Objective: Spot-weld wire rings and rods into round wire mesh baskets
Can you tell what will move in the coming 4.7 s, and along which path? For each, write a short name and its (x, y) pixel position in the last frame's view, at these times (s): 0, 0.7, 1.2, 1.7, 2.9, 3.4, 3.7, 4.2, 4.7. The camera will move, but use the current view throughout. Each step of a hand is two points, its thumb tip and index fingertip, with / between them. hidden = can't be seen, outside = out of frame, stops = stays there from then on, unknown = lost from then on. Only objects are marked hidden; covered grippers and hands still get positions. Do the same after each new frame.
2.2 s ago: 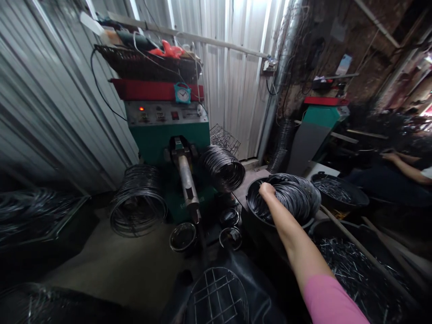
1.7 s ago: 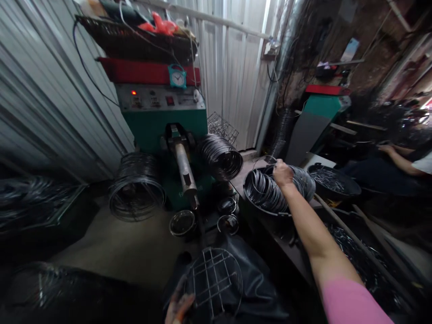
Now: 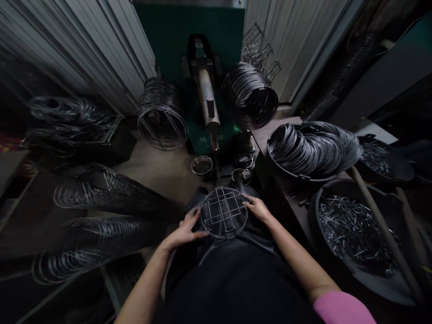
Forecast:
round wire mesh grid: (223, 212) (227, 217) (226, 224) (229, 207) (221, 208) (221, 208) (221, 208) (222, 215) (224, 214)
plain wire ring: hidden hidden hidden hidden (284, 144) (287, 140) (268, 183) (225, 218) hidden
wire ring with crossbars: hidden hidden hidden hidden (166, 129) (163, 126) (109, 111) hidden hidden
left hand: (207, 230)/(203, 208) (220, 229)/(203, 205) (213, 238)/(205, 208) (204, 226)/(202, 201) (178, 151)/(181, 148) (178, 147)/(178, 142) (117, 115)/(110, 109) (194, 202)/(194, 197) (207, 209)/(207, 201)
right hand: (243, 203)/(240, 194) (243, 203)/(240, 194) (246, 206)/(241, 201) (263, 124)/(261, 127) (290, 118)/(290, 125) (305, 98)/(304, 106) (268, 155)/(267, 155) (245, 196)/(242, 194) (245, 200)/(240, 196)

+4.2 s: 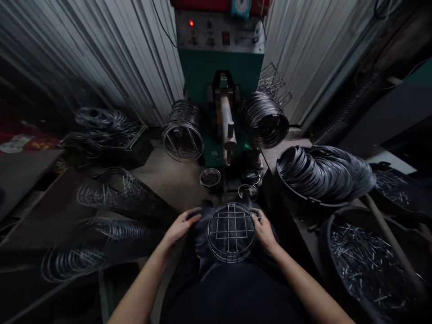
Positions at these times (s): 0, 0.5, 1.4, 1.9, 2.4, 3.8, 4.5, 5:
left hand: (203, 215)/(202, 210) (213, 223)/(214, 215) (212, 225)/(213, 217) (218, 252)/(211, 216) (211, 239)/(201, 212) (214, 220)/(216, 213) (216, 222)/(216, 215) (223, 249)/(211, 215)
right hand: (252, 214)/(249, 212) (253, 219)/(247, 214) (252, 221)/(247, 215) (252, 228)/(251, 219) (257, 226)/(255, 223) (249, 212)/(244, 209) (250, 221)/(249, 213) (250, 224)/(249, 215)

